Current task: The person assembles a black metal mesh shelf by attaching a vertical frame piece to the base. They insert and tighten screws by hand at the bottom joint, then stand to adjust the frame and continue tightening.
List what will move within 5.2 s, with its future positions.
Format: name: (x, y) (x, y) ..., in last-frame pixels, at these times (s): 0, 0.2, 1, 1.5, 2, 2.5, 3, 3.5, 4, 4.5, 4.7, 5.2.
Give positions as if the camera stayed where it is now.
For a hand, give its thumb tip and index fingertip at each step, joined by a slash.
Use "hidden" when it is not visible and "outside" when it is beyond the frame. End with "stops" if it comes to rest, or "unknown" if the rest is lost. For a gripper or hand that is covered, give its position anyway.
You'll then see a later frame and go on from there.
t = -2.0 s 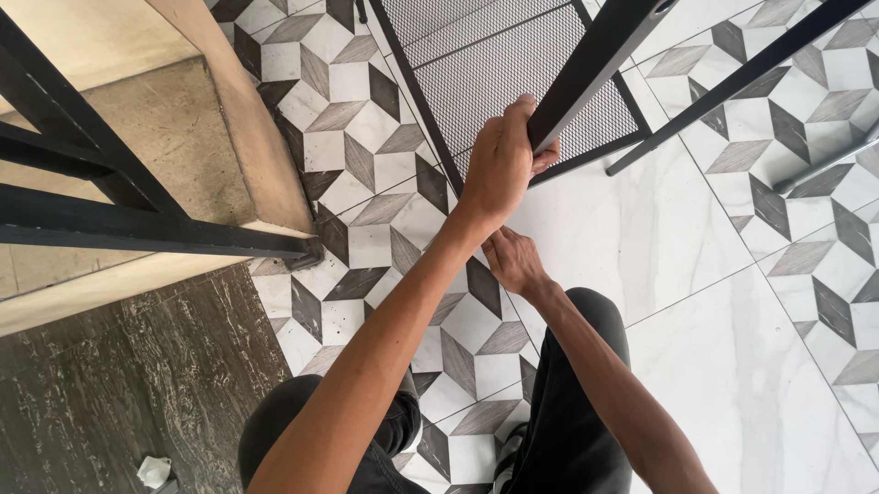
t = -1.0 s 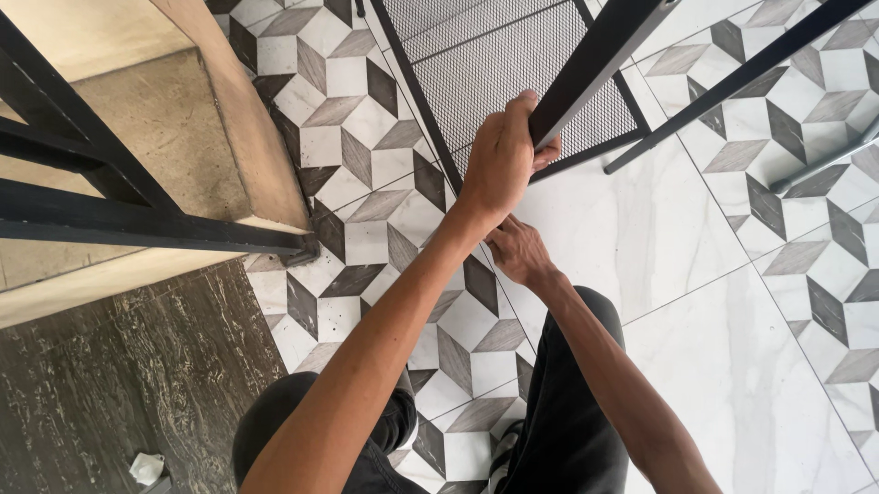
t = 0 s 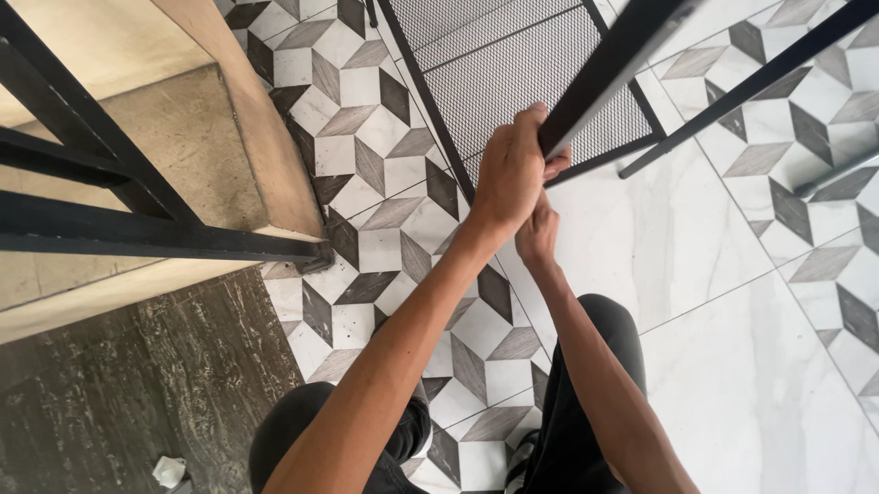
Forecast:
black metal upright post: (593, 82) (588, 77) (579, 90) (581, 85) (569, 82) (565, 72) (570, 68) (568, 66) (570, 64) (571, 64) (566, 67) (564, 65)
left hand: (537, 106)/(543, 167) (533, 100)/(542, 164) (532, 103)/(540, 165) (533, 105)/(539, 165) (520, 103)/(528, 160) (515, 99)/(527, 153) (518, 99)/(530, 152) (518, 97)/(528, 153) (519, 94)/(525, 153) (516, 98)/(527, 155) (516, 94)/(532, 146) (515, 92)/(523, 150)
right hand: (520, 202)/(520, 199) (513, 225)/(515, 209) (488, 246)/(488, 246) (478, 236)/(481, 233) (465, 240)/(460, 231) (479, 235)/(462, 234) (479, 231)/(465, 236) (479, 229)/(470, 236) (474, 234)/(471, 231) (464, 231)/(457, 223) (478, 231)/(464, 224) (477, 225)/(466, 240)

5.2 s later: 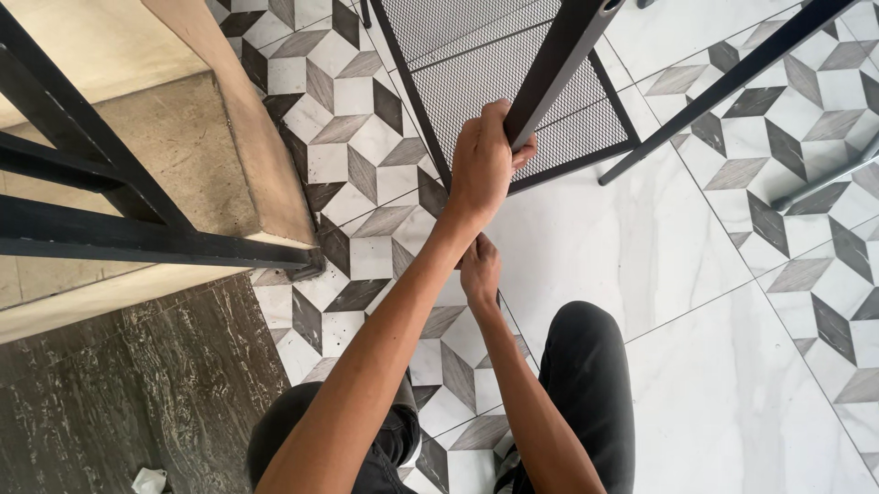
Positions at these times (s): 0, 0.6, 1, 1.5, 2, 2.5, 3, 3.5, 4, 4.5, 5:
right hand: (469, 231)/(458, 246) (468, 237)/(460, 240) (466, 243)/(463, 238) (465, 244)/(465, 239) (460, 239)/(449, 235) (454, 236)/(436, 232) (454, 237)/(443, 234) (457, 236)/(442, 235) (424, 246)/(427, 257) (435, 238)/(432, 246) (456, 238)/(443, 238)

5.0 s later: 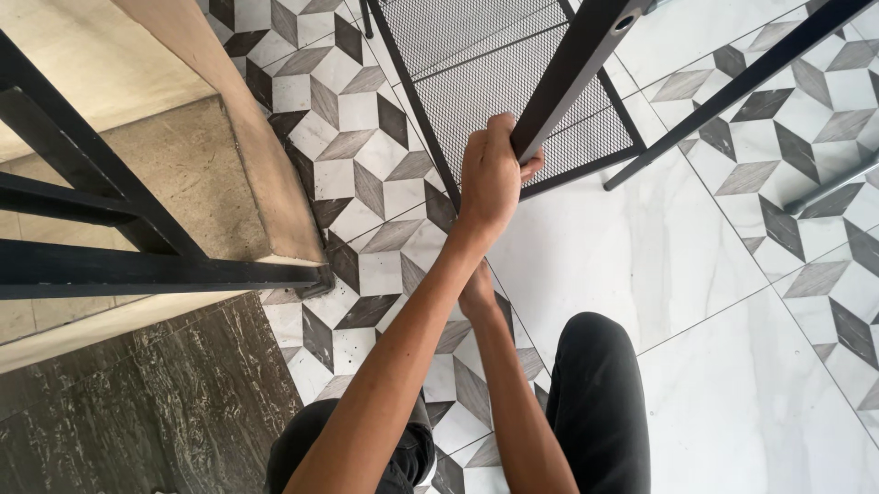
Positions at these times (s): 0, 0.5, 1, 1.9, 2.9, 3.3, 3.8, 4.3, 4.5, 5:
black metal upright post: (559, 85) (553, 84) (561, 87) (563, 88) (550, 107) (538, 142) stops
black metal mesh shelf: (486, 82) (486, 82) (486, 82) (486, 82) (486, 82) (486, 82) (486, 82) (486, 82) (486, 82) (489, 124)
small silver hex key: hidden hidden hidden hidden hidden hidden (474, 250) (492, 245) (499, 246) hidden
left hand: (509, 120)/(520, 172) (504, 121)/(515, 172) (510, 114)/(520, 172) (511, 119)/(521, 165) (510, 114)/(531, 164) (486, 157)/(507, 162) (456, 276)/(457, 271) (479, 255)/(485, 258) (480, 251)/(482, 253) (461, 231)/(462, 226)
right hand: (465, 247)/(452, 247) (468, 242)/(472, 248) (476, 234)/(462, 244) (471, 257)/(480, 259) (461, 284)/(461, 281) (419, 328)/(423, 316) (474, 269)/(471, 262) (490, 268)/(490, 243) (502, 257)/(490, 251) (494, 251)/(483, 245)

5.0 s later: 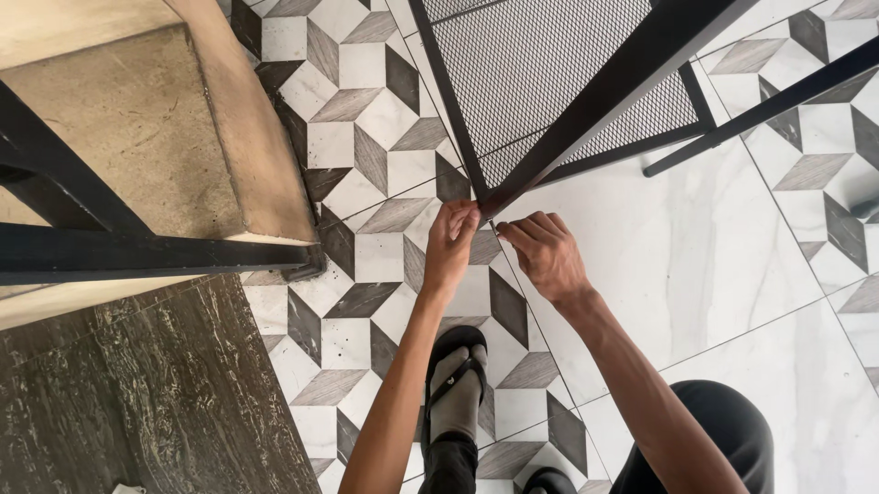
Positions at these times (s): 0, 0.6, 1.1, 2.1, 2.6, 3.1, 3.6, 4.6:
black metal upright post: (610, 91) (600, 94) (636, 95) (652, 109) (665, 108) (653, 106) (681, 97) (682, 90)
black metal mesh shelf: (536, 71) (530, 73) (533, 66) (574, 74) (583, 73) (576, 67) (589, 56) (587, 51)
left hand: (476, 210)/(475, 204) (475, 196)/(484, 201) (485, 193)/(489, 214) (511, 185)/(519, 202) (517, 194)/(518, 206) (520, 193)/(518, 206) (525, 192)/(522, 208) (518, 196)/(519, 213)
right hand: (513, 236)/(501, 229) (520, 237)/(497, 227) (509, 231)/(510, 217) (527, 225)/(529, 233) (527, 228)/(525, 240) (527, 225)/(511, 231) (536, 226)/(518, 232) (513, 231)/(507, 235)

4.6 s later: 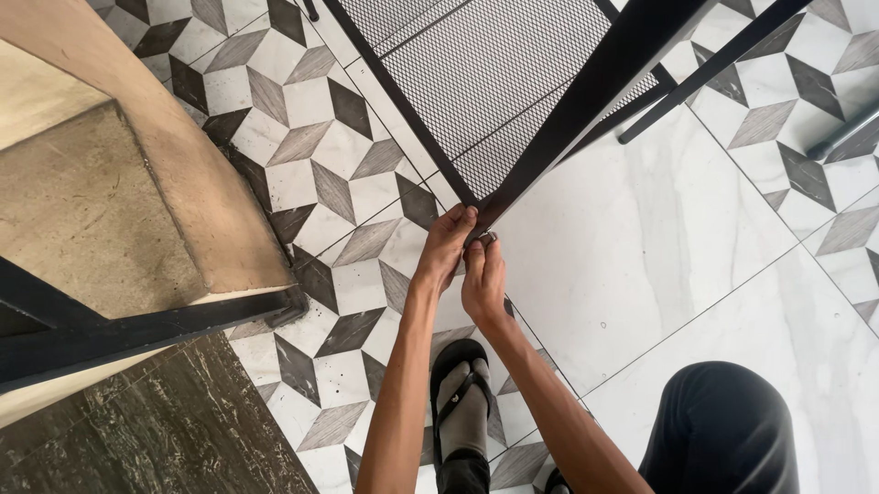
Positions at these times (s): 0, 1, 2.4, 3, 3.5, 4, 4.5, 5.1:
black metal upright post: (582, 102) (599, 100) (621, 92) (611, 105) (617, 103) (590, 99) (591, 100) (582, 108)
small silver hex key: (485, 239) (487, 239) (497, 235) (492, 237) (493, 241) (486, 237) (487, 246) (506, 239)
left hand: (475, 209)/(479, 225) (475, 206)/(481, 222) (490, 223)/(490, 209) (478, 215)/(486, 209) stops
right hand: (477, 243)/(473, 248) (477, 248)/(475, 255) (513, 243)/(501, 229) (511, 234)/(500, 239) (506, 235)/(499, 239) (478, 253)/(471, 246) (500, 243)/(487, 246) (522, 231)/(507, 235)

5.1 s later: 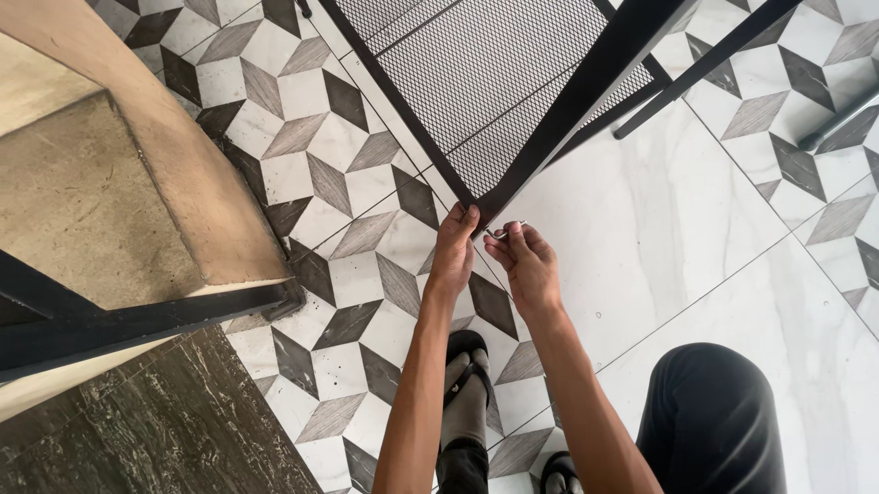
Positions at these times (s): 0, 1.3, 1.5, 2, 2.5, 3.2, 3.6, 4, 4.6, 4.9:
black metal upright post: (580, 99) (616, 123) (619, 124) (616, 125) (612, 128) (622, 130) stops
black metal mesh shelf: (481, 75) (493, 98) (493, 99) (492, 100) (493, 105) (497, 105) (497, 103) stops
small silver hex key: (503, 232) (507, 235) (493, 246) (498, 257) (488, 250) (490, 253) (489, 253) (504, 263) stops
left hand: (473, 209)/(481, 198) (483, 221)/(482, 227) (484, 223)/(480, 233) (487, 225)/(485, 232) (487, 226)/(484, 236) (489, 230)/(482, 243) (491, 230)/(485, 242) stops
right hand: (519, 223)/(504, 228) (514, 233)/(506, 236) (509, 241)/(504, 240) (507, 256)/(486, 266) (500, 249)/(487, 265) (503, 253)/(496, 268) (494, 256)/(498, 264) (509, 271)/(485, 265) (510, 277)/(521, 287) (519, 268)/(525, 290)

